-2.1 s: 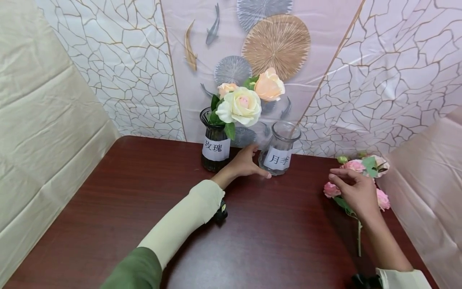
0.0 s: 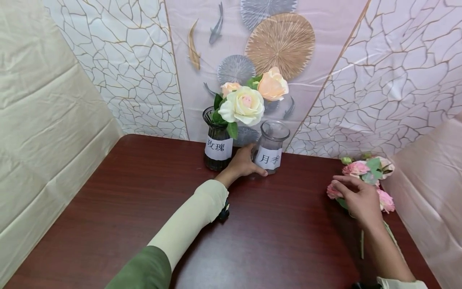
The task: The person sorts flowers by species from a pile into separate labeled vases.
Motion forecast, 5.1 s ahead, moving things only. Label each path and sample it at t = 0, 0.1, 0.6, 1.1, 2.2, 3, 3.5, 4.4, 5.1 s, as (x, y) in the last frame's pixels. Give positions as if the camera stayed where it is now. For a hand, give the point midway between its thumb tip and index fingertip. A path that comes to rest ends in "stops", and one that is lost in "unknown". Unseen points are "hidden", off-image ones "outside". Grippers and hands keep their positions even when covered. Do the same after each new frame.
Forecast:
bright pink rose sprig with bud: (356, 170) (356, 170) (356, 170) (356, 170) (353, 193) (351, 174) (347, 172) (342, 172) (335, 180)
pale pink rose sprig with bud: (376, 171) (376, 171) (376, 171) (376, 171) (376, 171) (371, 172) (370, 171) (360, 171) (356, 168)
right hand: (337, 178) (338, 179) (352, 179) (367, 190) (367, 213) (355, 193) (347, 192) (350, 191) (349, 195)

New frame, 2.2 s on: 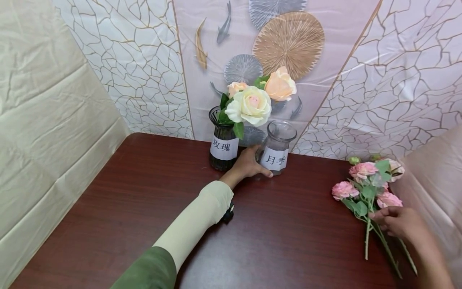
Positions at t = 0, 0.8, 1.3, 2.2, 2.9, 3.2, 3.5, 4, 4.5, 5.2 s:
bright pink rose sprig with bud: (361, 195) (358, 176) (356, 174) (350, 173) (342, 182) (343, 183) (343, 183) (342, 182) (341, 181) (337, 179)
pale pink rose sprig with bud: (383, 173) (381, 174) (379, 174) (369, 173) (364, 170) stops
right hand: (375, 216) (364, 196) (355, 194) (358, 193) (357, 197) (355, 195) (348, 205) (343, 204) (345, 199) (329, 217)

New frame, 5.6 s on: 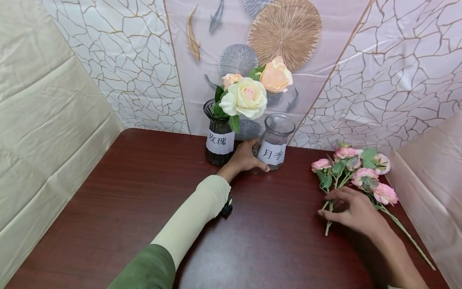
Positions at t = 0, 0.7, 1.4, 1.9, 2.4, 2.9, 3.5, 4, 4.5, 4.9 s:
bright pink rose sprig with bud: (332, 175) (321, 176) (322, 177) (321, 176) (316, 175) (307, 176) (301, 175) (300, 177) (301, 178) (317, 168)
right hand: (325, 205) (331, 194) (328, 191) (326, 190) (319, 191) (313, 196) (311, 191) (310, 200) (313, 198) (318, 193)

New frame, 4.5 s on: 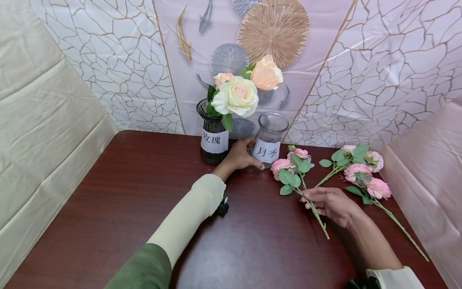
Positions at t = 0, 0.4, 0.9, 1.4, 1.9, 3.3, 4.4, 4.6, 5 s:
bright pink rose sprig with bud: (295, 174) (310, 164) (327, 155) (347, 141) (361, 127) (376, 104) (326, 106) (316, 106) (311, 112)
right hand: (307, 193) (312, 189) (317, 174) (325, 160) (332, 143) (335, 110) (294, 117) (289, 119) (286, 123)

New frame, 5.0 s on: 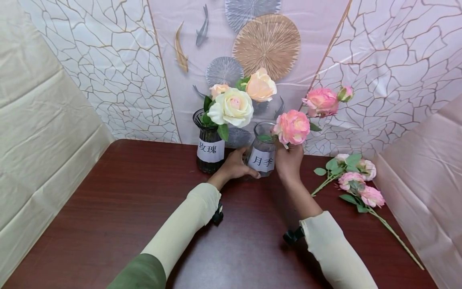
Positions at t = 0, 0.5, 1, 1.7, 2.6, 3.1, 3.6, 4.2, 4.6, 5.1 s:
bright pink rose sprig with bud: (304, 120) (299, 126) (286, 127) stops
right hand: (280, 131) (279, 138) (283, 145) (286, 156) (304, 166) (312, 168) (325, 175) (321, 183) stops

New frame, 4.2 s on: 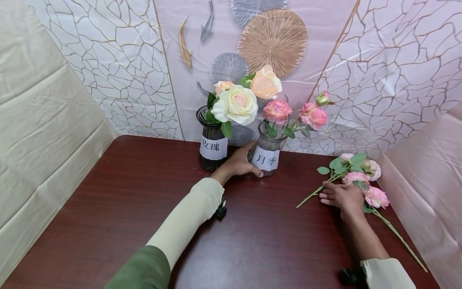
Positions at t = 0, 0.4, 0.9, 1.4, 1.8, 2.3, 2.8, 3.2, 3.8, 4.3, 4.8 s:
pale pink rose sprig with bud: (347, 167) (347, 167) (343, 164) (346, 159) (347, 154) (355, 145) (368, 140) (373, 137) (381, 131) (367, 121) (357, 117)
right hand: (325, 182) (323, 182) (323, 179) (324, 174) (325, 167) (326, 157) (332, 149) (338, 141) (339, 129) (328, 126) (319, 126)

